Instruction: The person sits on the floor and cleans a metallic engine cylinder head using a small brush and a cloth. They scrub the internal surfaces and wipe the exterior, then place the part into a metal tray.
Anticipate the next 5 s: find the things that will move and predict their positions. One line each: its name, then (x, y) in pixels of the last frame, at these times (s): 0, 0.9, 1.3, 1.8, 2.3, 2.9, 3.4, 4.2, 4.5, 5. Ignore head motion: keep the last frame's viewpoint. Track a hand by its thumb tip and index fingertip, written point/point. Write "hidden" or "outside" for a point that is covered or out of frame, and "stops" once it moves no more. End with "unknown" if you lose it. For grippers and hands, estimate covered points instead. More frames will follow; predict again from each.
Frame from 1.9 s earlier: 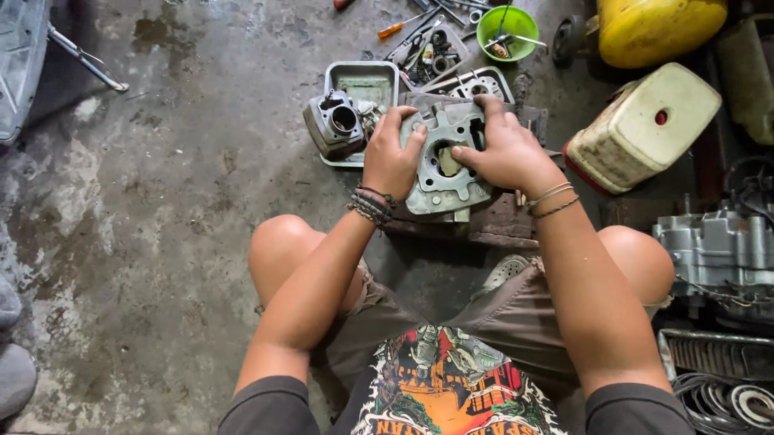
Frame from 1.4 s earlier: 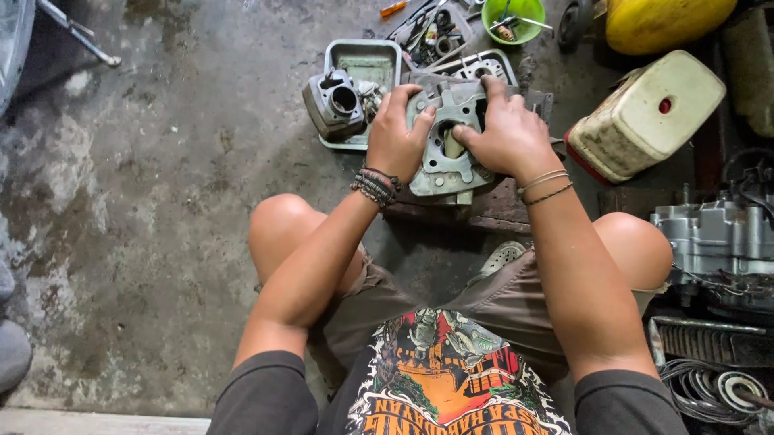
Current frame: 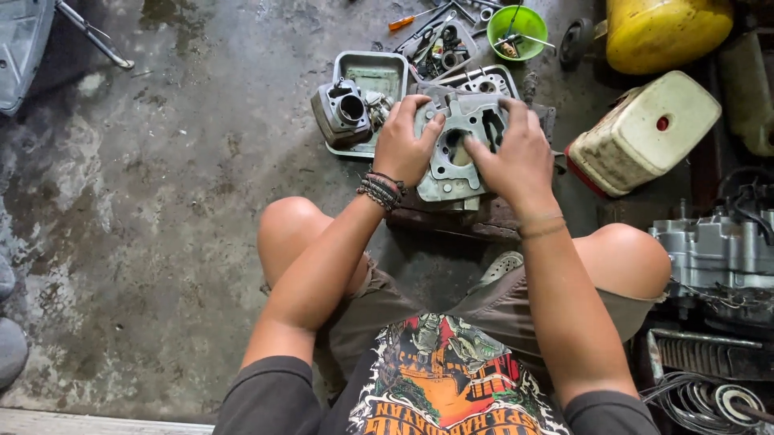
left hand: (440, 114)/(431, 101) (442, 115)/(432, 96) (449, 115)/(450, 87) (452, 115)/(442, 79) (451, 118)/(447, 84) (453, 122)/(451, 95) (455, 123)/(452, 94) (456, 122)/(444, 89) stops
right hand: (469, 141)/(501, 103) (471, 145)/(490, 141) (464, 131)/(499, 109) (464, 144)/(499, 112) (466, 142)/(495, 111) (464, 138)/(491, 132) (464, 137)/(490, 135) stops

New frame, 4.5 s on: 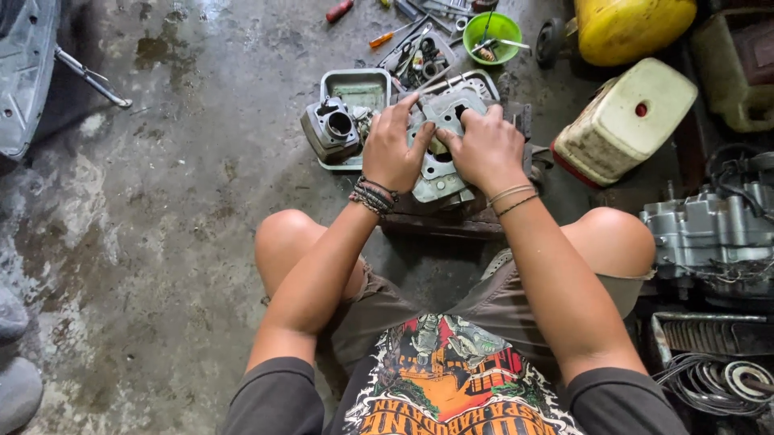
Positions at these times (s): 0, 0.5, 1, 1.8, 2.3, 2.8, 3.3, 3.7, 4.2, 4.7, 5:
small brownish abrasive cloth piece: (437, 145) (437, 144) (441, 146) (440, 147) (441, 148) (442, 149) (491, 142) (488, 103) (534, 104) (465, 113) (462, 109)
left hand: (433, 124)/(418, 95) (434, 125)/(418, 95) (434, 123)/(417, 93) (433, 127)/(416, 101) (432, 127)/(418, 104) (439, 134)/(419, 105) (426, 120)/(419, 95) (436, 119)/(433, 106) (420, 65)/(425, 58) (453, 125)/(447, 115) (451, 113)/(448, 115)
right hand: (444, 134)/(464, 132) (442, 132)/(464, 138) (441, 132)/(462, 137) (444, 133)/(463, 139) (443, 136)/(463, 139) (446, 135)/(464, 137) (502, 131)/(502, 135) (494, 94)/(494, 99) (552, 88)/(544, 102) (475, 98)/(475, 104) (484, 104)/(483, 95)

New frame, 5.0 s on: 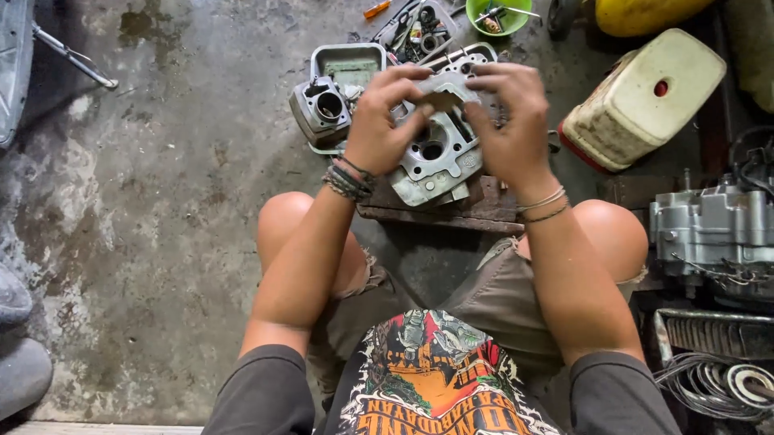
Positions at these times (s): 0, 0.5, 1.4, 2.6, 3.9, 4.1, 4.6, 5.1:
small brownish abrasive cloth piece: (443, 101) (381, 79) (393, 88) stops
small thin-handled brush: (503, 159) (504, 157) (481, 65) (439, 123) (447, 106) (437, 134) (455, 117) (436, 162)
left hand: (431, 105)/(428, 107) (377, 85)/(373, 97) (389, 95)/(386, 105) stops
right hand: (464, 97)/(465, 85) (498, 139)/(526, 144) (516, 56)/(517, 53) (439, 115)/(479, 104) (444, 95)/(488, 99) (440, 126)/(468, 118) (460, 107)/(494, 109) (439, 155)/(471, 148)

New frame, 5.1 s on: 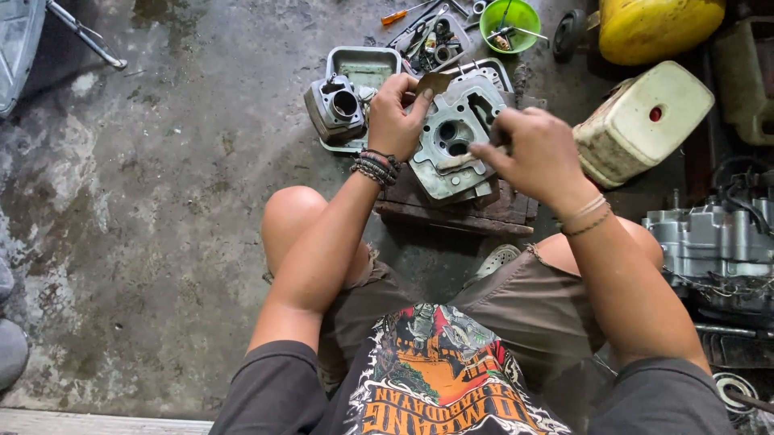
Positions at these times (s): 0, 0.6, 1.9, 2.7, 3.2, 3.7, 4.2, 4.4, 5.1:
small brownish abrasive cloth piece: (434, 83) (437, 84) (433, 86) (436, 85) (438, 78) (462, 88) (491, 103) (520, 101) (504, 112)
small thin-handled brush: (467, 158) (469, 120) (500, 96) (469, 111) (529, 110) hidden hidden hidden hidden
left hand: (430, 88)/(423, 101) (430, 89)/(426, 95) (428, 91)/(424, 96) (430, 89)/(424, 101) (433, 84)/(428, 87) (455, 96)/(446, 98) (461, 98)/(466, 81) (423, 80)/(427, 68) (431, 73)/(434, 72)
right hand: (467, 153)/(498, 149) (479, 115)/(501, 110) (510, 94)/(532, 88) (460, 104)/(497, 97) (540, 112)/(545, 107) (534, 112)/(538, 95) (503, 98)/(507, 101) (534, 101)/(539, 104) (518, 111)/(518, 113)

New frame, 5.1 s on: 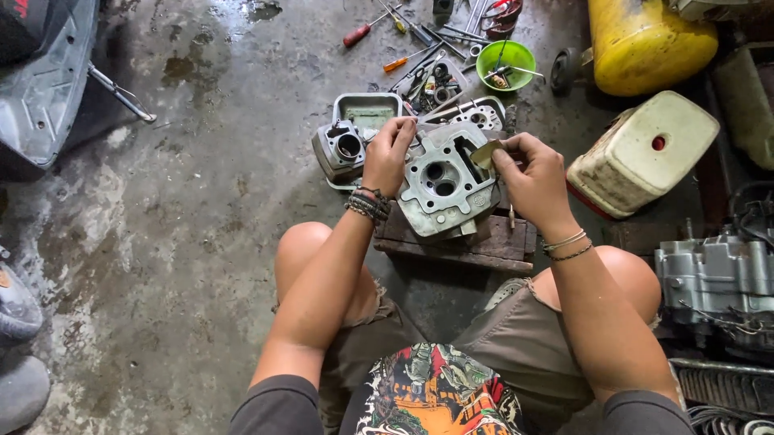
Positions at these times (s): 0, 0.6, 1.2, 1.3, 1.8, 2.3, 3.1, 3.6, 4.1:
small brownish abrasive cloth piece: (485, 153) (490, 154) (460, 132) (467, 133) (458, 162) (454, 161) (452, 170) (462, 176) (453, 167)
left hand: (413, 121)/(418, 118) (400, 104)/(410, 99) (401, 156)/(379, 132) (402, 152)/(387, 125) (412, 136)/(414, 116) (412, 143)/(412, 122) (415, 143)/(413, 118) stops
right hand: (499, 152)/(499, 154) (505, 153)/(504, 155) (474, 127)/(472, 130) (479, 130)/(476, 132) (467, 158)/(478, 155) (456, 155)/(479, 155) (458, 169)/(479, 170) (470, 168)/(492, 177) (454, 154)/(477, 158)

